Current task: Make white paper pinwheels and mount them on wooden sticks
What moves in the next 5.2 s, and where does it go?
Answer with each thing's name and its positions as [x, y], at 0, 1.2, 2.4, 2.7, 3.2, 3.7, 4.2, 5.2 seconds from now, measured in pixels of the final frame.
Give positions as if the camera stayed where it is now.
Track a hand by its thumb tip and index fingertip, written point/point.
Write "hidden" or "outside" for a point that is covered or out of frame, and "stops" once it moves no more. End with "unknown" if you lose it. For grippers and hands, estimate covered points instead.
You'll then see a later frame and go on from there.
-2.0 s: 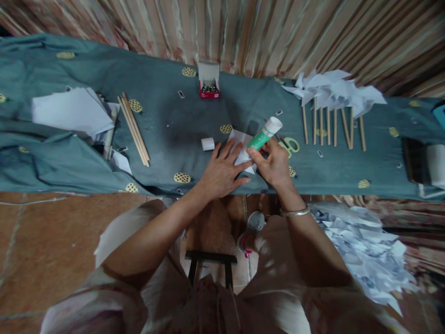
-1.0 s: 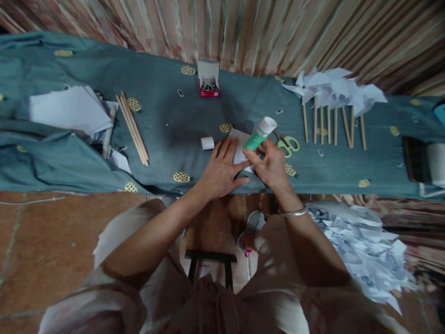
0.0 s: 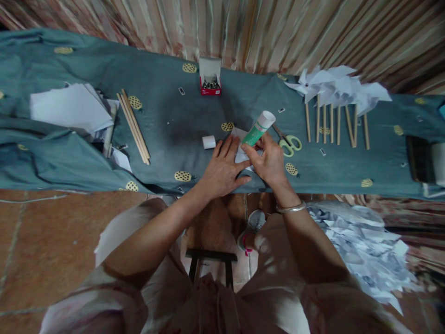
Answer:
green and white glue stick: [257, 132] [263, 128] [263, 134] [259, 134] [269, 131] [278, 132] [271, 135] [287, 139]
white glue stick cap: [209, 142] [209, 142] [209, 142] [209, 142] [209, 142] [211, 144] [214, 146] [224, 142]
left hand: [251, 181]/[251, 162] [251, 180]/[255, 160] [250, 180]/[254, 161] [251, 181]/[251, 162] [250, 182]/[254, 157] [223, 153]/[226, 131] [214, 150]/[218, 139] [231, 151]/[225, 138]
right hand: [241, 144]/[248, 143] [246, 140]/[253, 141] [248, 145]/[254, 145] [243, 147]/[250, 145] [255, 138]/[257, 140] [277, 129]/[273, 136] [271, 132]/[269, 139] [299, 134]/[288, 138]

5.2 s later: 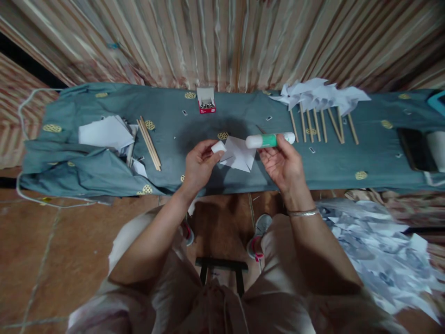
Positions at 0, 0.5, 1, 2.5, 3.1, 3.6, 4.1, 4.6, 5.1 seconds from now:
green and white glue stick: [270, 140] [280, 142] [314, 144] [296, 141] [295, 141] [289, 144] [280, 145] [259, 146] [235, 145]
white glue stick cap: [218, 148] [248, 181] [225, 153] [267, 144] [270, 145] [264, 147] [258, 150] [240, 153] [218, 152]
left hand: [224, 153]/[219, 144] [256, 186]/[246, 176] [220, 143]/[223, 152] [267, 133]/[262, 145] [270, 139]/[265, 146] [272, 148]/[262, 146] [263, 157]/[260, 148] [250, 158]/[247, 149] [229, 154]/[225, 147]
right hand: [278, 135]/[271, 140] [295, 136]/[290, 139] [336, 136]/[321, 143] [312, 133]/[303, 139] [310, 133]/[299, 141] [306, 135]/[295, 142] [291, 137]/[283, 144] [268, 138]/[263, 143] [244, 140]/[243, 143]

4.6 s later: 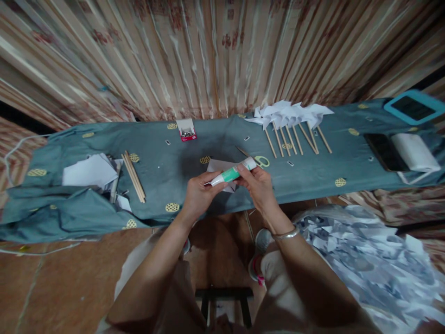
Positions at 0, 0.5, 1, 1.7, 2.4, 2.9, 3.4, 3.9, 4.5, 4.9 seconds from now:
green and white glue stick: [234, 173] [214, 173] [179, 162] stops
white glue stick cap: [217, 181] [198, 180] [168, 171] stops
left hand: [228, 184]/[226, 174] [209, 181]/[206, 173] [178, 169]/[172, 161] [223, 190]/[224, 187] [223, 196]/[228, 190] stops
right hand: [239, 166]/[239, 168] [220, 168]/[222, 168] [235, 177]/[228, 176] [238, 182]/[228, 180] [230, 189]/[230, 190] [230, 188]/[229, 189] [230, 187]/[230, 189] [230, 187]/[229, 189] [235, 188]/[222, 185] [234, 188]/[223, 186]

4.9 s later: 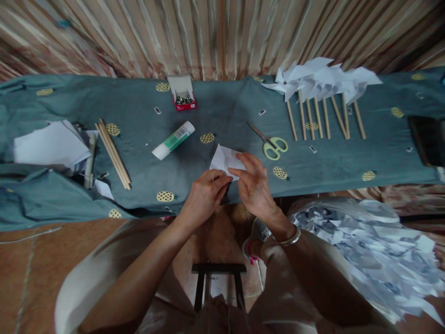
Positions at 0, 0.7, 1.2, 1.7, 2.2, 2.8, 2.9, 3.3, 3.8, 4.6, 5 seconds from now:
left hand: [228, 183]/[234, 180] [209, 173]/[219, 171] [229, 183]/[227, 180] [226, 183]/[227, 181] [224, 188]/[226, 186] [227, 191]/[234, 182] stops
right hand: [241, 176]/[227, 173] [252, 168]/[241, 156] [249, 172]/[239, 162] [246, 178]/[237, 167] [240, 179]/[237, 178] [235, 176]/[232, 176] [234, 175]/[232, 177] [232, 175]/[231, 176] stops

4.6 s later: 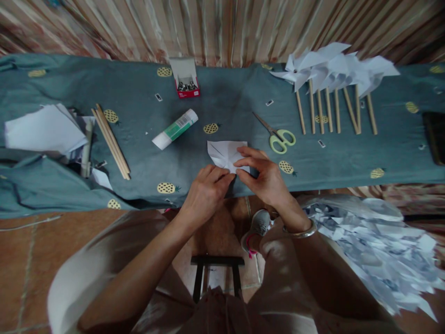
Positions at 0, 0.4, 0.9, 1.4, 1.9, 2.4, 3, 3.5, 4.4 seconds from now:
left hand: [230, 182]/[235, 177] [230, 182]/[235, 177] [230, 182]/[235, 176] [230, 183]/[234, 179] [226, 180]/[231, 175] [227, 177]/[227, 172] [227, 179]/[229, 178] [228, 184]/[230, 182] [231, 190]/[237, 182]
right hand: [238, 169]/[233, 168] [237, 170]/[231, 168] [237, 171]/[227, 165] [234, 174]/[221, 167] [245, 155]/[233, 140] [250, 162]/[238, 156] [250, 177]/[239, 165] [243, 177]/[242, 177] [240, 172]/[236, 175]

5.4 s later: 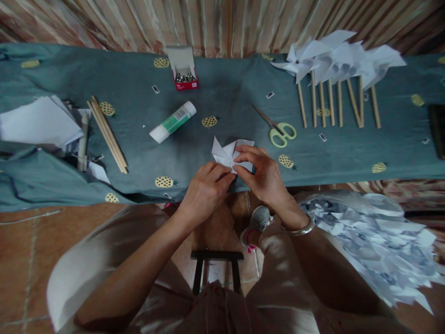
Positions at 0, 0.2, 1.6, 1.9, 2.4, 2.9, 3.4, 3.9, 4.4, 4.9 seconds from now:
left hand: [230, 181]/[235, 176] [231, 181]/[235, 177] [231, 181]/[234, 176] [230, 179]/[234, 174] [227, 174]/[229, 170] [230, 179]/[232, 177] [225, 177]/[225, 178] [225, 182]/[226, 181] [230, 183]/[233, 176] [230, 185]/[235, 179]
right hand: [236, 166]/[234, 164] [237, 167]/[234, 165] [244, 170]/[228, 166] [254, 158]/[241, 147] [254, 157]/[245, 152] [258, 161]/[246, 155] [256, 168]/[245, 165] [246, 174]/[238, 168] [239, 170]/[235, 171] [237, 167]/[235, 170]

